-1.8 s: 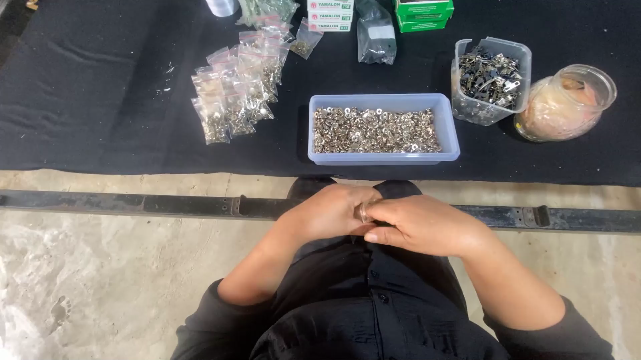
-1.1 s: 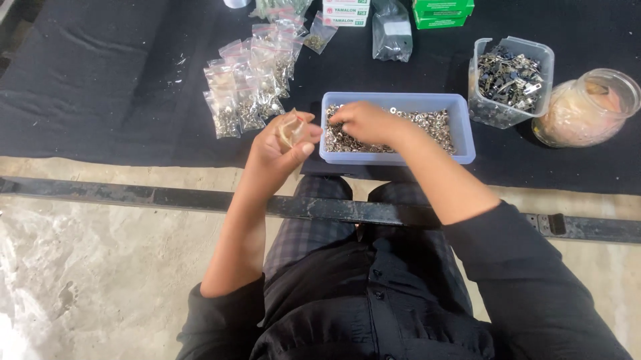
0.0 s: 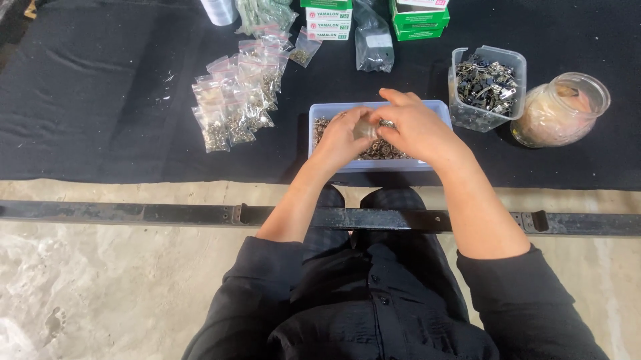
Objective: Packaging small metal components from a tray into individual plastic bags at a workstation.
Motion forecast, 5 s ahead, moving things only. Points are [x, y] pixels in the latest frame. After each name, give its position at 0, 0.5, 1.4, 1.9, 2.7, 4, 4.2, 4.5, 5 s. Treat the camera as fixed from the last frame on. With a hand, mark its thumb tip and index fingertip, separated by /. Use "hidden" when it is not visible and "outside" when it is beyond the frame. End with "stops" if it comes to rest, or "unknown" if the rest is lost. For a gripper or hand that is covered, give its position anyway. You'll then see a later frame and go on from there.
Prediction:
small clear zip bag: [365, 129] [365, 129] [363, 131] [366, 128] [338, 105] [362, 124] stops
left hand: [375, 141]/[372, 111] [382, 145]/[376, 118] [379, 143]/[369, 114] [379, 140]/[368, 117] [354, 112]/[341, 92] [369, 138]/[365, 117] stops
right hand: [385, 131]/[373, 125] [390, 134]/[368, 127] [367, 122]/[372, 125] [373, 113]/[372, 124] [381, 153]/[379, 129] [381, 115]/[374, 103] [379, 115]/[372, 103] [378, 117]/[370, 104] [376, 116]/[360, 107]

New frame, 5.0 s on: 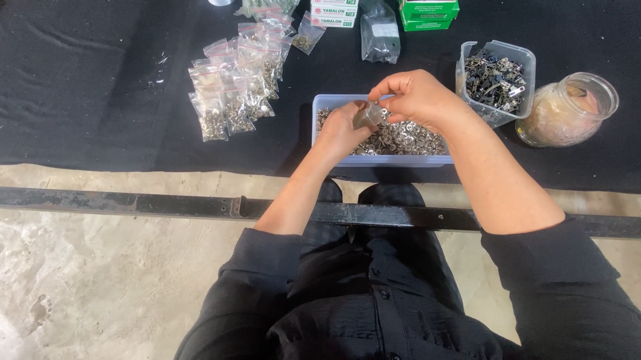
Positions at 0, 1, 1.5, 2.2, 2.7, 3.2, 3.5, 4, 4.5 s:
small clear zip bag: [368, 116] [369, 116] [371, 118] [370, 116] [371, 115] [371, 115] [369, 116] [348, 102] [366, 112]
left hand: [375, 131]/[368, 107] [377, 130]/[372, 105] [378, 132]/[371, 108] [376, 134]/[370, 109] [375, 129]/[370, 108] [376, 128]/[369, 108] [377, 130]/[370, 108] [359, 102]/[353, 91] [377, 127]/[373, 105]
right hand: [385, 108]/[370, 98] [401, 122]/[395, 112] [395, 112]/[388, 100] [385, 112]/[378, 99] [388, 106]/[377, 103] [392, 105]/[373, 106] [391, 112]/[369, 112] [393, 148]/[394, 130] [407, 126]/[399, 116]

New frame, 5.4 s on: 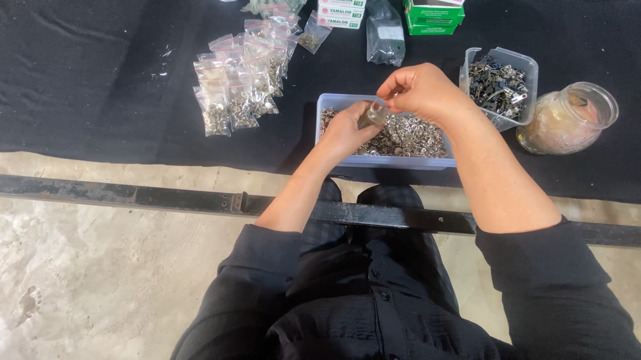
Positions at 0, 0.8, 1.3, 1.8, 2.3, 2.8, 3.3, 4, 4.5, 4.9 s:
small clear zip bag: [374, 116] [371, 119] [381, 115] [384, 113] [370, 126] [384, 137] [384, 140] [380, 144] [384, 127] [383, 123]
left hand: [381, 126]/[380, 109] [381, 129]/[379, 106] [387, 136]/[385, 116] [383, 135]/[389, 115] [374, 111]/[388, 129] [390, 137]/[390, 129] [392, 138]/[389, 125] [386, 134]/[388, 126] [379, 118]/[387, 112] [387, 127]/[393, 112]
right hand: [390, 105]/[380, 100] [402, 119]/[384, 115] [388, 102]/[390, 105] [399, 110]/[394, 110] [384, 120]/[383, 116] [389, 152]/[384, 136] [381, 154]/[386, 143] [391, 151]/[396, 149] [398, 132]/[395, 123] [396, 117]/[397, 115]

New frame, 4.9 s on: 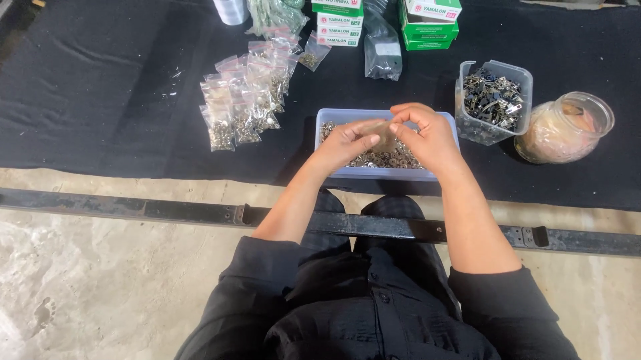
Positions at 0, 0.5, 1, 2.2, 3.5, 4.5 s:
small clear zip bag: [379, 136] [378, 137] [372, 140] [369, 152] [261, 121] [261, 121]
left hand: [382, 139]/[389, 124] [367, 129]/[374, 124] [366, 123]/[376, 118] [365, 131]/[375, 129] [346, 123]/[338, 86] [352, 127]/[350, 97]
right hand: [392, 129]/[393, 128] [377, 150]/[381, 136] [367, 160]/[377, 133] [371, 167]/[379, 162] [567, 113]/[555, 108] [639, 85]/[637, 97]

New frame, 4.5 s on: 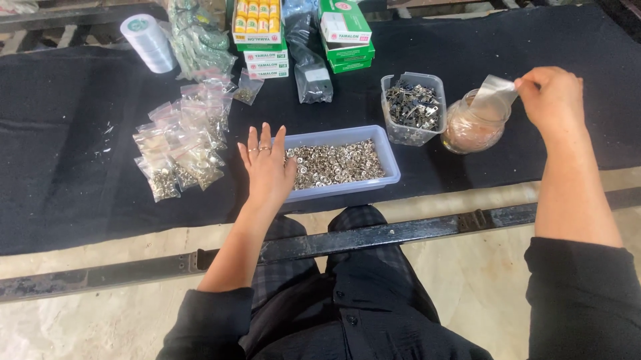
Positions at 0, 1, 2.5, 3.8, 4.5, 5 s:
small clear zip bag: [495, 95] [332, 160] [324, 184] [309, 236] [276, 158] [290, 156]
left hand: [291, 156]/[283, 129] [332, 184]/[328, 185] [320, 195]/[322, 200] [337, 241]/[347, 224] [284, 142]/[283, 122] [268, 132]/[289, 127]
right hand: [519, 81]/[521, 90] [346, 170]/[350, 169] [329, 197]/[324, 190] [339, 248]/[337, 241] [326, 155]/[319, 147] [335, 173]/[329, 170]

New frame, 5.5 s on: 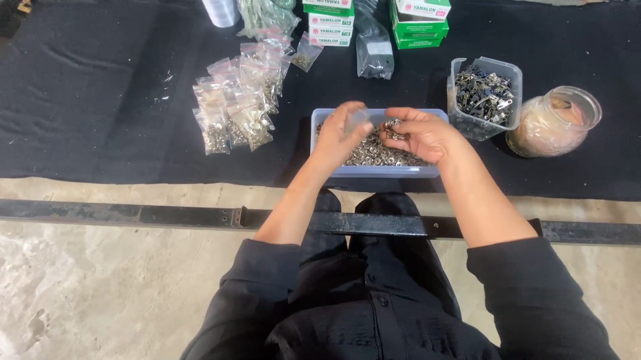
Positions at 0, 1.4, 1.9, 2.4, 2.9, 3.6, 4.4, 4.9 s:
left hand: [370, 126]/[362, 104] [375, 136]/[365, 115] [372, 133]/[363, 111] [375, 146]/[368, 118] [372, 146]/[367, 118] [376, 147]/[365, 120] [375, 147]/[363, 116] [372, 147]/[365, 112]
right hand: [391, 129]/[386, 113] [372, 106]/[357, 101] [377, 163]/[372, 142] [393, 138]/[388, 128] [404, 131]/[395, 116] [378, 124]/[363, 120] [381, 121]/[365, 119] [374, 165]/[367, 144]

